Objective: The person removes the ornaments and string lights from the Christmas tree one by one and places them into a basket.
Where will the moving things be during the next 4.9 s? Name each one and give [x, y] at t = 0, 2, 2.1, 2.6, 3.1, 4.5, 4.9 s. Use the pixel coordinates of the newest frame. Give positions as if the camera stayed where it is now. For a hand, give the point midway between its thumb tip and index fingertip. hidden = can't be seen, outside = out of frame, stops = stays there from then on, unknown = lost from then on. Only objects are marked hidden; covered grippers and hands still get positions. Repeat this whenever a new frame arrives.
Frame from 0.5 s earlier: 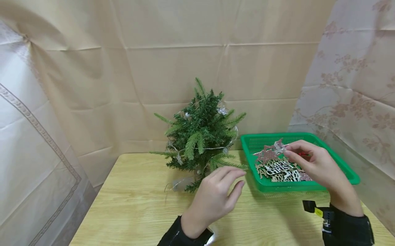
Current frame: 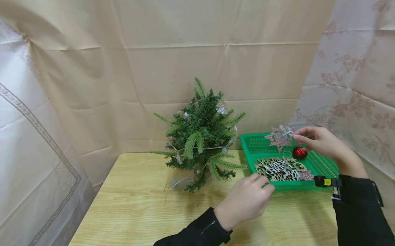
pink glitter star ornament: [278, 139] [282, 169] [286, 169] stops
left hand: [270, 190] [273, 190] [276, 191] [247, 185] [187, 161] [168, 130] [169, 132]
right hand: [293, 138] [285, 154] [280, 147] [262, 135] [250, 139] [234, 134] [235, 133]

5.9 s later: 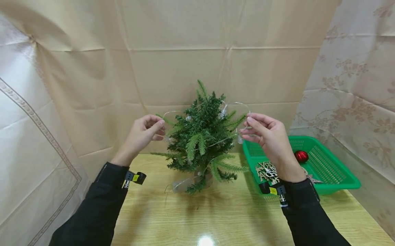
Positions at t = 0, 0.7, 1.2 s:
left hand: [165, 123] [169, 113] [175, 112]
right hand: [247, 119] [238, 107] [222, 112]

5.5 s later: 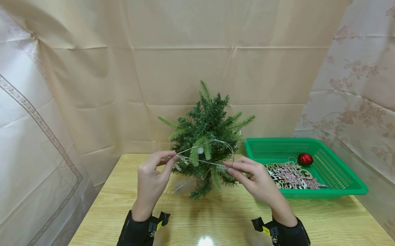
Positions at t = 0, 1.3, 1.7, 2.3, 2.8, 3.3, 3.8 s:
string lights: [202, 151] [193, 147] [194, 147] [194, 147] [192, 148] [185, 148] [176, 151]
left hand: [178, 156] [158, 151] [159, 154] [163, 144] [157, 136] [155, 129] [153, 131]
right hand: [227, 168] [229, 149] [234, 142] [234, 146] [227, 150] [201, 176] [173, 176]

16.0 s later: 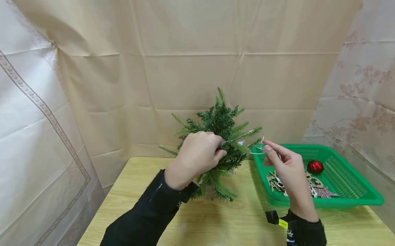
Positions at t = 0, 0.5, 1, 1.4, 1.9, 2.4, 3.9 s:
string lights: [248, 144] [249, 140] [251, 140] [260, 149] [257, 165] [252, 165] [268, 156]
left hand: [223, 150] [226, 149] [227, 150] [227, 150] [204, 172] [181, 183] [187, 177]
right hand: [265, 144] [249, 135] [260, 131] [275, 138] [265, 155] [257, 157] [273, 150]

